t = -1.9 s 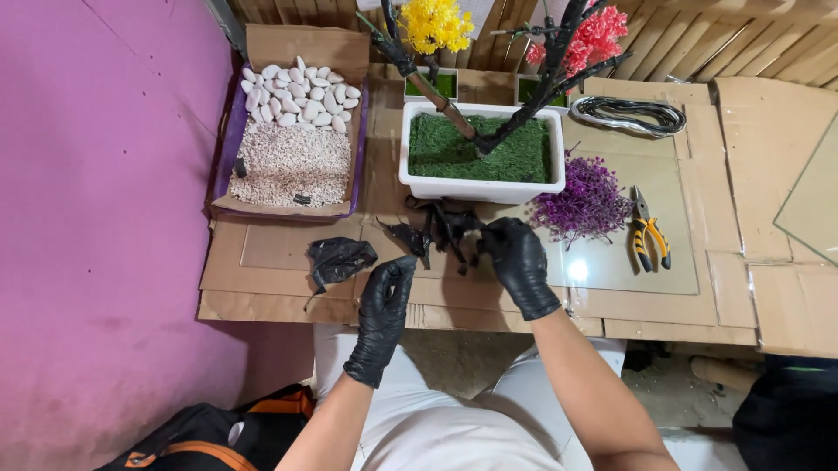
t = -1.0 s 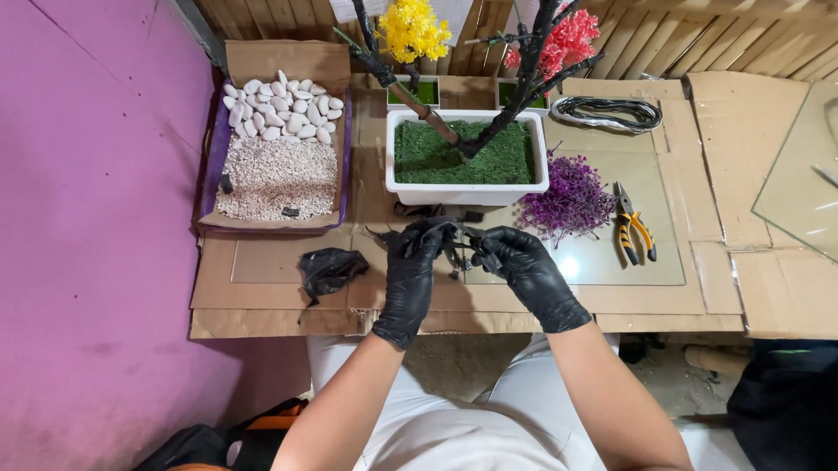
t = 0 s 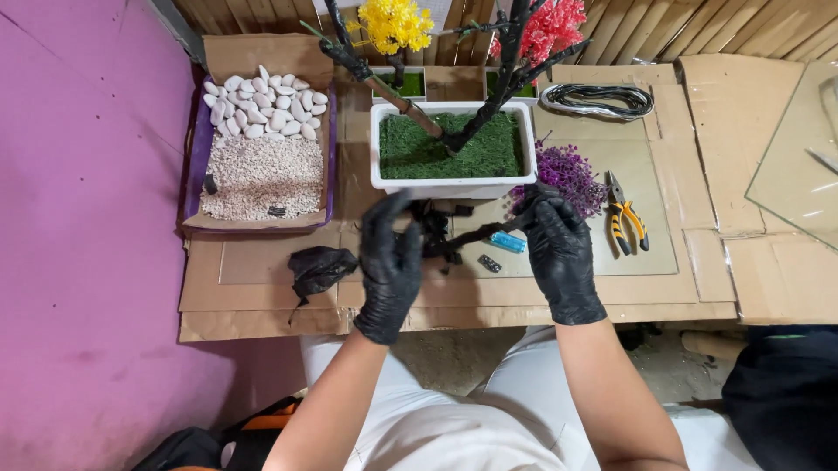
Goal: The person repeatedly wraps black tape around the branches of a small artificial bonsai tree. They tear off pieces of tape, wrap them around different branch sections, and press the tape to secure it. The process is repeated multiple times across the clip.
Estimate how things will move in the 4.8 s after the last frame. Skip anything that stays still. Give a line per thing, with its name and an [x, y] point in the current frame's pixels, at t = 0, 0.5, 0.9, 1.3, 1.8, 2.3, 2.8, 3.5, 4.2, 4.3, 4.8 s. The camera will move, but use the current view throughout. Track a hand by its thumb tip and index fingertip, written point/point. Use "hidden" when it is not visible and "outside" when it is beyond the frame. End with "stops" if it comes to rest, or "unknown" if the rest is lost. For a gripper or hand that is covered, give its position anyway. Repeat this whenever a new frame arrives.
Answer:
long black plastic tape strip: [477, 234] [510, 197] [479, 215] [482, 231] [478, 249] [479, 275] [471, 219] [434, 196] [467, 149] [487, 170] [449, 192]
left hand: [417, 221]/[404, 193] [486, 213]/[487, 205] [470, 217]/[472, 201] [466, 228]/[464, 206] [481, 252]/[477, 239] [475, 262]/[480, 260] [461, 214]/[464, 207] [421, 162]/[428, 162] [415, 159]/[408, 145] [457, 179]/[429, 125] [465, 131]/[457, 113]
right hand: [541, 205]/[546, 200] [571, 173]/[578, 168] [490, 238]/[504, 175] [472, 248]/[481, 213] [482, 252]/[485, 245] [482, 277]/[475, 280] [504, 253]/[487, 221] [473, 237]/[464, 187] [547, 149]/[540, 141] [551, 132]/[550, 118] [488, 175]/[499, 146]

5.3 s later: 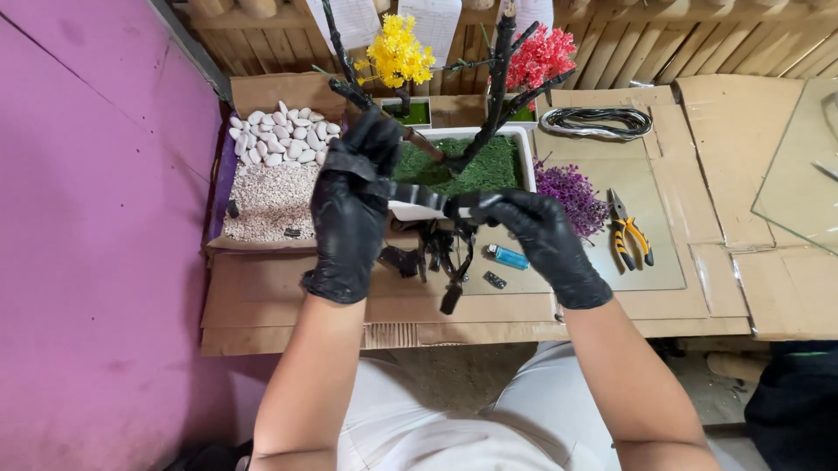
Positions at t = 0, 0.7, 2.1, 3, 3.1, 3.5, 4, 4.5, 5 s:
long black plastic tape strip: [426, 198] [497, 222] [480, 230] [480, 236] [481, 230] [484, 241] [475, 265] [454, 268] [428, 275]
short black plastic tape strip: hidden hidden hidden hidden hidden hidden hidden [538, 267] [519, 254]
left hand: [355, 154]/[359, 116] [459, 226]/[453, 180] [473, 234]/[475, 223] [483, 242]/[487, 218] [476, 237]/[480, 220] [485, 240]/[486, 232] [490, 245]/[500, 235] [469, 210]/[474, 208] [485, 221]/[489, 178]
right hand: [483, 201]/[474, 198] [542, 178]/[532, 182] [479, 244]/[481, 226] [485, 241]/[485, 230] [492, 238]/[492, 229] [487, 244]/[484, 244] [501, 247]/[491, 249] [537, 218]/[532, 222] [522, 225]/[524, 222]

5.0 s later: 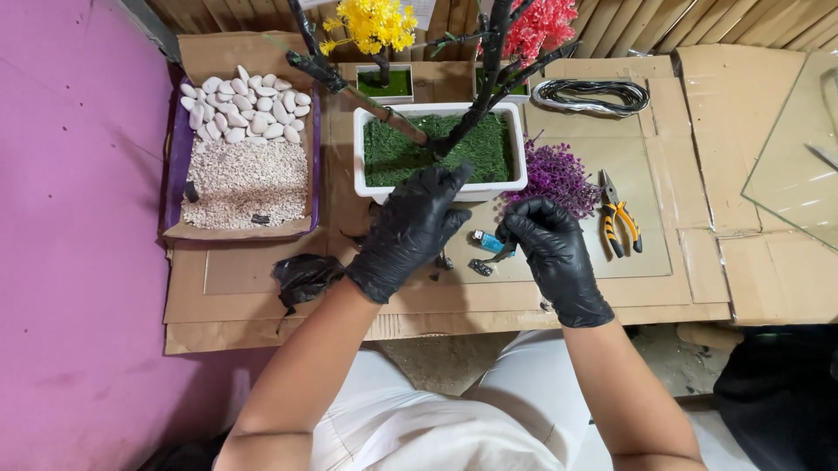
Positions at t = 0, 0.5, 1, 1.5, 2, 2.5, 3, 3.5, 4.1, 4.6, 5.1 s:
long black plastic tape strip: [405, 275] [375, 285] [394, 264] [409, 246] [405, 249] [381, 270] stops
short black plastic tape strip: [504, 249] [477, 251] [449, 271] [462, 266] [560, 281] [496, 232] [429, 236] [385, 155] [354, 105] [354, 98] [365, 88]
left hand: [468, 212]/[473, 165] [481, 233]/[477, 225] [444, 231]/[449, 204] [380, 196]/[381, 195] [365, 208]/[366, 207] [414, 222]/[417, 191] [437, 212]/[430, 191] [366, 148]/[363, 134] [332, 106]/[322, 94] [332, 87]/[319, 79] [341, 80]/[330, 75]
right hand: [508, 218]/[511, 214] [487, 227]/[486, 214] [485, 271]/[481, 259] [496, 282]/[490, 277] [599, 238]/[602, 233] [492, 216]/[500, 196] [437, 234]/[444, 179] [393, 149]/[395, 134] [365, 90]/[366, 85] [369, 96]/[373, 93] [382, 70]/[379, 66]

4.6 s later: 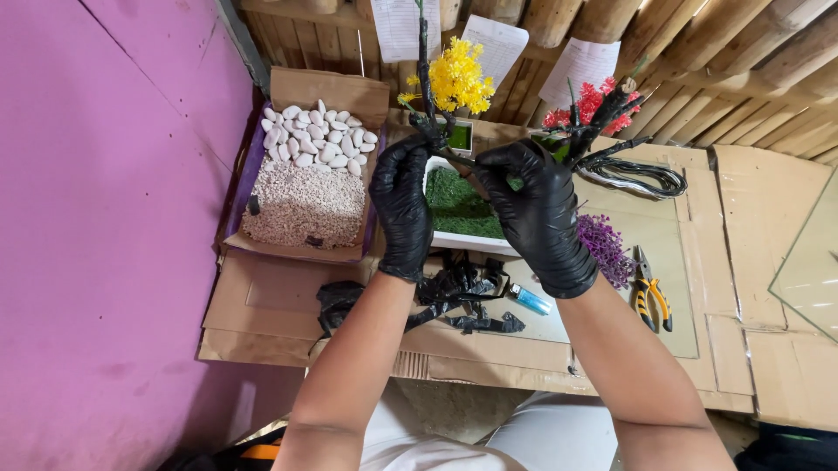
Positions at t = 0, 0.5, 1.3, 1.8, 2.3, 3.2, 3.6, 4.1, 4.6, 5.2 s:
short black plastic tape strip: [454, 158] [460, 150] [445, 129] [433, 131] [434, 137] [433, 151] [442, 149] [455, 146] [456, 141] [443, 135]
left hand: [431, 144]/[423, 136] [435, 137]/[427, 132] [433, 140]/[425, 132] [430, 140]/[433, 126] [435, 135]/[438, 133] [441, 131]/[442, 126] [442, 136]/[441, 124] [457, 152]/[451, 136] [454, 150]/[447, 141] [451, 149]/[446, 141]
right hand: [472, 161]/[478, 159] [484, 139]/[483, 135] [450, 115]/[448, 110] [427, 130]/[425, 131] [478, 152]/[492, 135] [426, 170]/[418, 167] [459, 174]/[444, 162] [489, 147]/[479, 140] [466, 133]/[472, 121] [441, 110]/[445, 112]

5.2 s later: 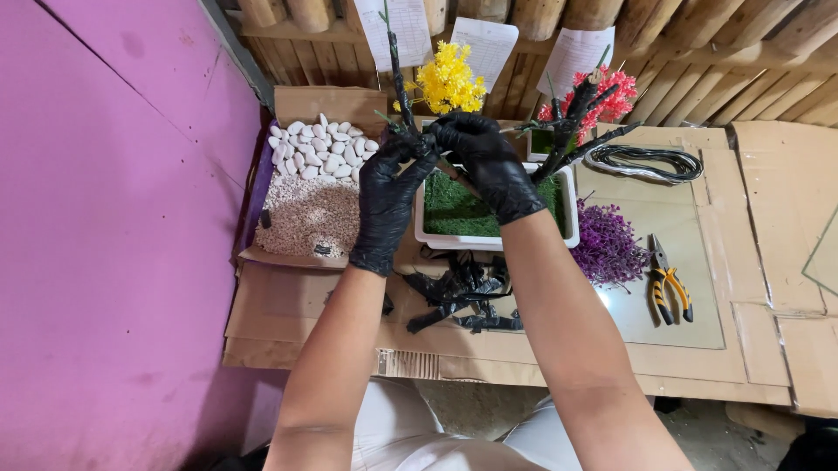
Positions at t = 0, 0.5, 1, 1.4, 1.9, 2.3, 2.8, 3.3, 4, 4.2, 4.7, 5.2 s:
short black plastic tape strip: [429, 141] [431, 150] [422, 155] [420, 163] [426, 160] [436, 157] [436, 155] [435, 147] [428, 147] [431, 147] [431, 148] [431, 154]
left hand: [437, 154]/[432, 147] [431, 155]/[424, 141] [430, 159]/[420, 159] [416, 171]/[414, 173] [405, 156]/[410, 152] [438, 164]/[434, 148] [435, 160]/[435, 144] [436, 159]/[430, 146] [439, 157]/[428, 147] [442, 155]/[431, 143] [439, 160]/[432, 144] [439, 159]/[437, 146]
right hand: [427, 116]/[433, 117] [429, 141]/[420, 140] [473, 143]/[477, 132] [420, 184]/[410, 170] [434, 168]/[419, 163] [453, 164]/[440, 170] [441, 165]/[458, 126] [432, 134]/[437, 128] [429, 125]/[433, 126] [437, 126]/[438, 131] [438, 132]/[441, 136] [434, 148]/[429, 152]

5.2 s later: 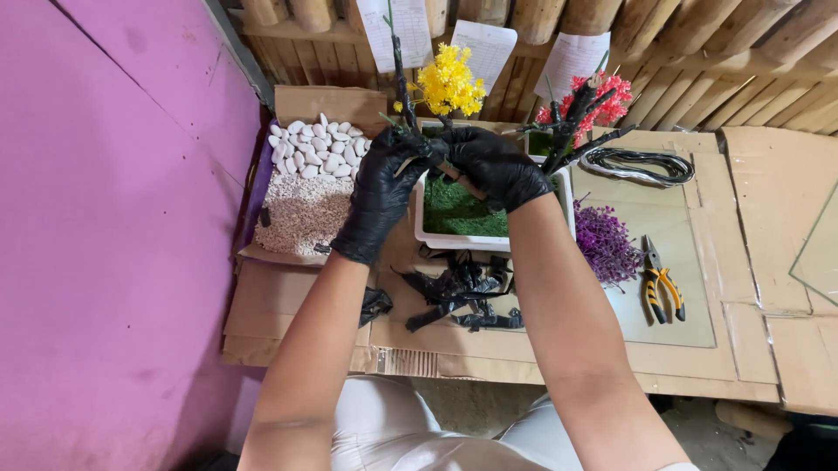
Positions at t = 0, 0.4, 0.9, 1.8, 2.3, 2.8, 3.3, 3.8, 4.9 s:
blue lighter: [536, 294] [536, 294] [536, 294] [536, 294] [536, 294] [536, 294] [539, 288] [469, 214] [458, 185]
left hand: [443, 154]/[442, 142] [434, 157]/[429, 142] [429, 159]/[418, 161] [424, 151]/[429, 143] [442, 154]/[439, 141] [451, 160]/[445, 147] [444, 159]/[441, 148] stops
right hand: [437, 144]/[433, 148] [459, 146]/[458, 139] [433, 168]/[419, 159] [427, 169]/[420, 167] [438, 172]/[433, 176] [544, 268]/[539, 238] [535, 289]/[538, 277] [443, 215]/[455, 204] [440, 192]/[457, 191]

